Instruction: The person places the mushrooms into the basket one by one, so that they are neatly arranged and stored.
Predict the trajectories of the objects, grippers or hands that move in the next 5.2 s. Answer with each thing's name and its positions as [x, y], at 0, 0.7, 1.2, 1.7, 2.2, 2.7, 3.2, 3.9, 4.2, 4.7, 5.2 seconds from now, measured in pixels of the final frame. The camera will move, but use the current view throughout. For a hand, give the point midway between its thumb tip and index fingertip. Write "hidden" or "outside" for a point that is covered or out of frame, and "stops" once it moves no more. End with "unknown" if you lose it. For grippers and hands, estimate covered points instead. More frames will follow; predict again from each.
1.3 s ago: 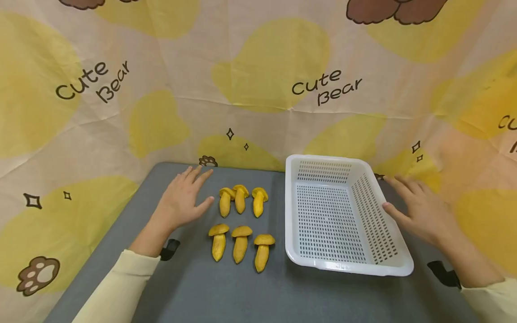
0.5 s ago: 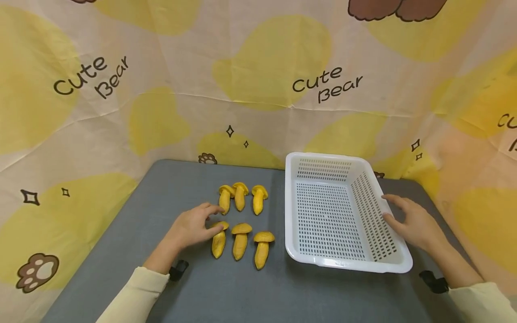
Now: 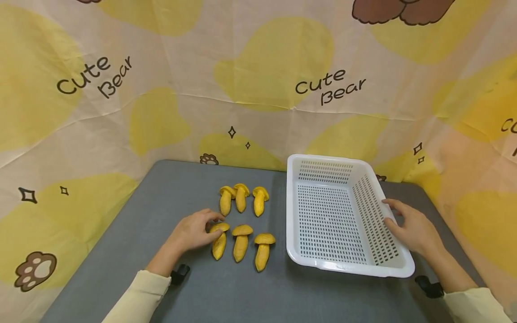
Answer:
yellow mushroom: [219, 240] [219, 238] [222, 225] [236, 211] [254, 191] [278, 183] [296, 181] [310, 186] [312, 191] [308, 195] [305, 197]
left hand: [220, 228] [221, 226] [223, 213] [236, 198] [254, 179] [278, 170] [296, 170] [310, 176] [314, 181] [313, 185] [310, 188]

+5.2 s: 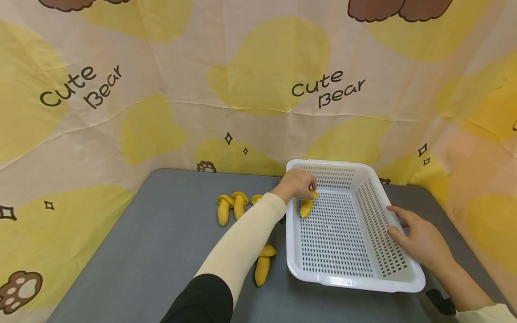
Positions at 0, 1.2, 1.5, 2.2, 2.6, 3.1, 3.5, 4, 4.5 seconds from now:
left hand: [311, 194] [316, 186] [316, 179] [297, 181] [285, 187] [274, 197] [263, 212] [254, 230] [247, 239]

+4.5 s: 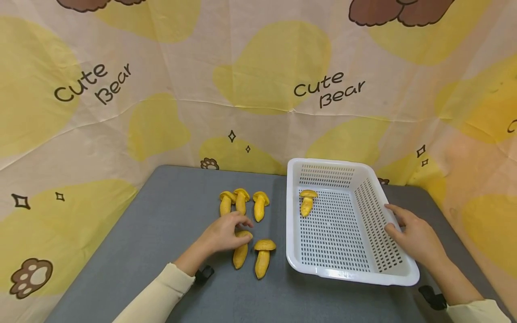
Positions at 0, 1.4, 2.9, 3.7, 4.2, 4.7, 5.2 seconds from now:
yellow mushroom: [241, 249] [242, 244] [268, 214] [299, 195] [309, 189] [324, 189] [336, 189]
left hand: [248, 233] [247, 232] [273, 201] [305, 183] [314, 176] [328, 176] [338, 177]

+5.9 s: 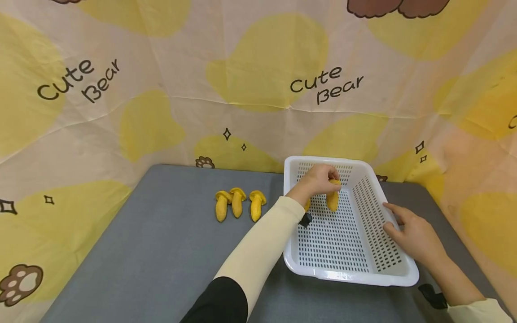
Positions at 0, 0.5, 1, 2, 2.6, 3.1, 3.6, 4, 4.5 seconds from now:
yellow mushroom: [333, 196] [328, 199] [325, 202] stops
left hand: [336, 185] [332, 189] [329, 190] [332, 190] [336, 185] [320, 188] [302, 195] [284, 205] [266, 217]

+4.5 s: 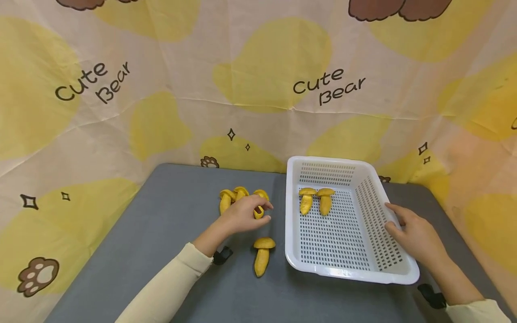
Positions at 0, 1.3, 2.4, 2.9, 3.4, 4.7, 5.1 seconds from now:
yellow mushroom: [263, 256] [262, 255] [260, 230] [267, 212] [281, 196] [341, 187] [348, 193]
left hand: [268, 215] [267, 246] [264, 221] [270, 202] [287, 185] [348, 177] [353, 183]

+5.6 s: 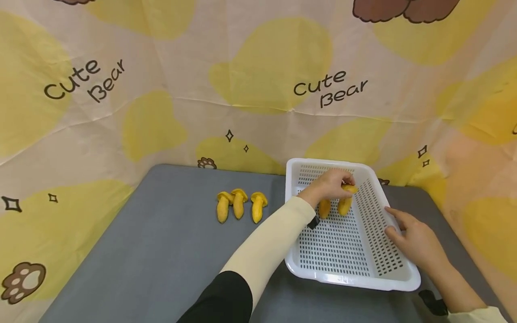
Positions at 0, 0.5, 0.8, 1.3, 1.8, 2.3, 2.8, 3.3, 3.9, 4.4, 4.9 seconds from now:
left hand: [351, 190] [352, 192] [350, 193] [347, 196] [356, 188] [356, 174] [340, 166] [313, 170] [282, 180] [272, 194] [264, 199]

